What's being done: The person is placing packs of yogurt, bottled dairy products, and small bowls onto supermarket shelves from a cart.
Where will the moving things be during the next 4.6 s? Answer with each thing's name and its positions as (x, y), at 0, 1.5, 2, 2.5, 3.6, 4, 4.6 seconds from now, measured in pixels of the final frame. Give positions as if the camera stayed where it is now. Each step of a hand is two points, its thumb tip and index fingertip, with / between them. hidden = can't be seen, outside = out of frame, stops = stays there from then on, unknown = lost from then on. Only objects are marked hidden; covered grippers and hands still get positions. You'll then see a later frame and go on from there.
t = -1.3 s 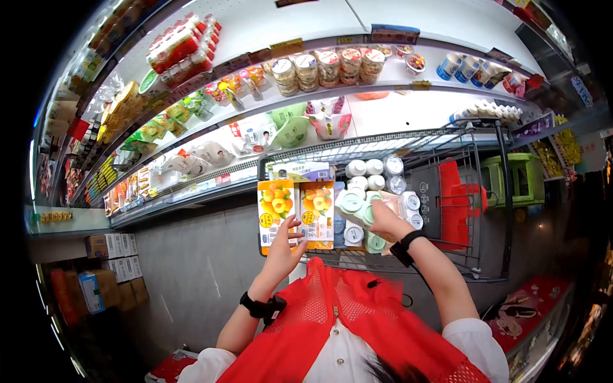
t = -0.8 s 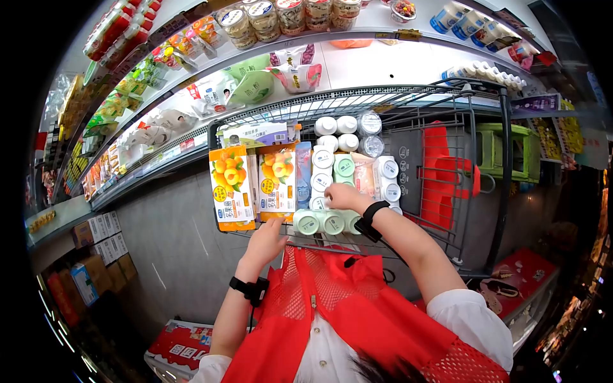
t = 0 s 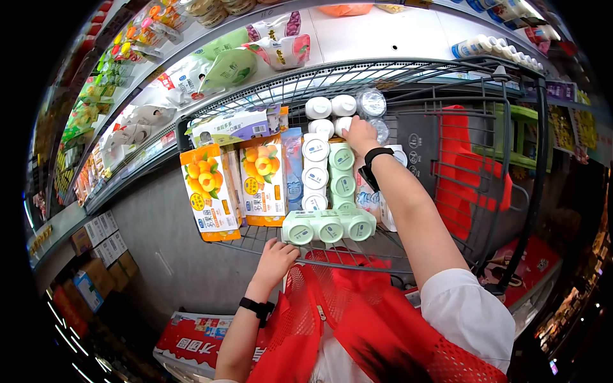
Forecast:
white yogurt bottle with blue label: (345, 126) (144, 326) (115, 284) (93, 204) (67, 147) (65, 93) (99, 39)
left hand: (293, 259)/(295, 253) (131, 328)/(157, 303) (117, 309)/(119, 278) (76, 204)/(97, 198) (55, 179)/(65, 142) unknown
right hand: (342, 128)/(356, 123) (141, 348)/(120, 331) (92, 286)/(94, 256) (62, 202)/(75, 173) (48, 136)/(61, 112) unknown

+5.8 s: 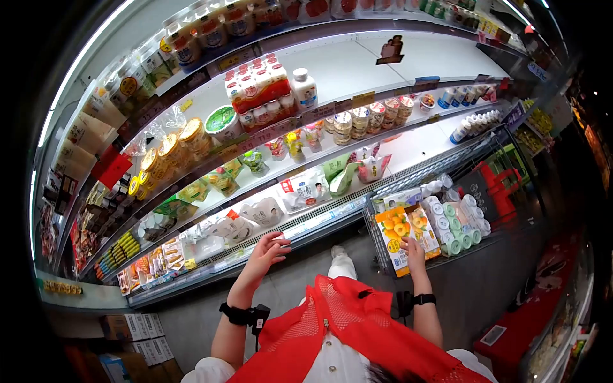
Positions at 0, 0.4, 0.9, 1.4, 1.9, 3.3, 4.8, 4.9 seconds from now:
white yogurt bottle with blue label: hidden hidden (456, 191) (456, 191) (456, 191) (495, 219) (311, 353) (307, 338)
left hand: (279, 240)/(281, 230) (397, 239)/(400, 232) (477, 245)/(473, 241) (467, 208)/(467, 203) (462, 197)/(462, 193) (482, 213)/(478, 214) (333, 367)/(303, 339) (321, 358)/(286, 329)
right hand: (410, 234)/(403, 233) (454, 278)/(451, 277) (512, 285)/(509, 285) (511, 206)/(508, 205) (480, 207)/(480, 203) (505, 224)/(494, 209) (335, 359)/(301, 329) (328, 347)/(298, 311)

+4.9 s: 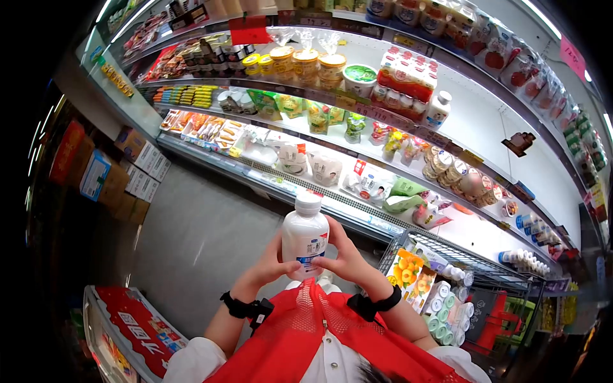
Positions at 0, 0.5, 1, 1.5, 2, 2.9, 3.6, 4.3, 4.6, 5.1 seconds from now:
white yogurt bottle with blue label: (306, 237) (372, 143) (475, 118) (461, 102) (446, 87) (451, 80) stops
left hand: (299, 261)/(294, 221) (355, 151)/(370, 124) (425, 98)/(439, 87) (452, 101)/(463, 91) (451, 104)/(462, 95) (361, 121)/(371, 108) (335, 197)/(354, 186) (421, 328)/(438, 322) (447, 298)/(452, 288) (482, 288)/(482, 280)
right hand: (311, 260)/(320, 214) (361, 152)/(385, 130) (467, 112)/(489, 113) (459, 92)/(463, 87) (452, 81)/(445, 87) (481, 171)/(488, 170) (408, 263)/(420, 261) outside (436, 374)/(443, 372) (504, 314)/(507, 311)

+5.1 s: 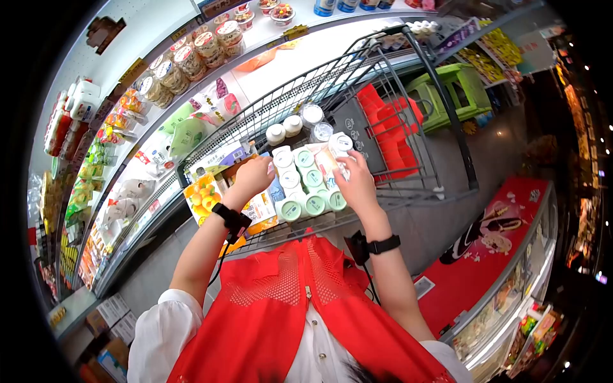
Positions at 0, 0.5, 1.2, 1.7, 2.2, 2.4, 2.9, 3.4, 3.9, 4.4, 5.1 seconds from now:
white yogurt bottle with blue label: (276, 134) (283, 133) (299, 159) (203, 315) (158, 382) (141, 369) (92, 305) (76, 175) (88, 88) (88, 103) (91, 93)
left hand: (274, 171)/(269, 161) (283, 138)/(281, 127) (279, 184)/(278, 170) (188, 331)/(184, 315) outside/(154, 374) (153, 365)/(134, 368) (97, 307)/(80, 303) (71, 233)/(61, 222) (66, 188)/(61, 174) (75, 177)/(73, 164) (76, 220)/(72, 205)
right hand: (335, 169)/(339, 157) (333, 160)/(333, 155) (336, 133)/(316, 145) (212, 313)/(202, 299) outside/(150, 372) (149, 380)/(122, 358) (94, 311)/(82, 293) (72, 174)/(81, 167) (82, 89)/(89, 74) (80, 104)/(86, 89) (99, 140)/(107, 115)

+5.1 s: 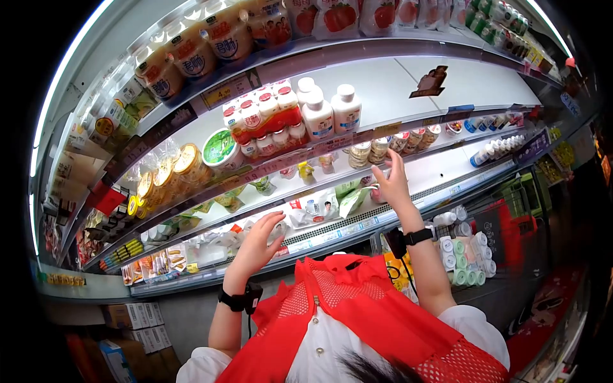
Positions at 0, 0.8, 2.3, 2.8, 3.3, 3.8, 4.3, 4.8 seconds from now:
white yogurt bottle with blue label: (444, 218) (444, 218) (444, 218) (441, 224) (455, 238) (481, 284) (420, 380) (390, 377)
left hand: (283, 237)/(284, 215) (392, 328)/(404, 314) (480, 244)/(476, 236) (470, 223)/(469, 214) (478, 238)/(478, 229) (505, 292)/(512, 289) outside outside
right hand: (373, 166)/(389, 147) (452, 335)/(463, 327) (514, 242)/(514, 238) (504, 235)/(502, 233) (506, 237)/(504, 234) (516, 270)/(505, 270) outside outside

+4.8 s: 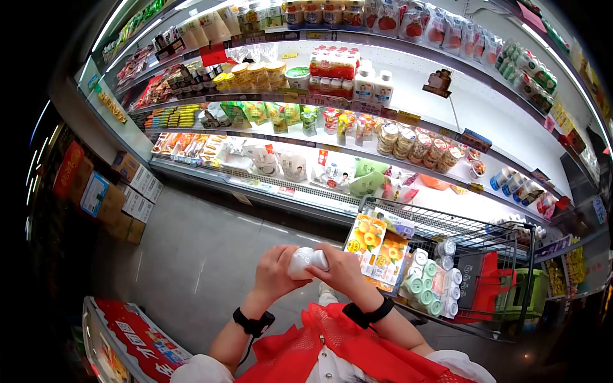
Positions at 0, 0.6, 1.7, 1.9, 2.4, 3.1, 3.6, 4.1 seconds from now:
white yogurt bottle with blue label: (306, 263) (305, 175) (413, 77) (402, 77) (389, 71) (397, 62) stops
left hand: (309, 274)/(296, 247) (292, 179)/(293, 160) (315, 97)/(320, 94) (318, 99)/(323, 96) unknown
right hand: (306, 265)/(317, 246) (330, 159)/(328, 165) (411, 68)/(423, 69) (405, 62)/(413, 62) (390, 62)/(393, 60) (381, 125)/(395, 119) (355, 227)/(373, 228) (373, 348)/(384, 350)

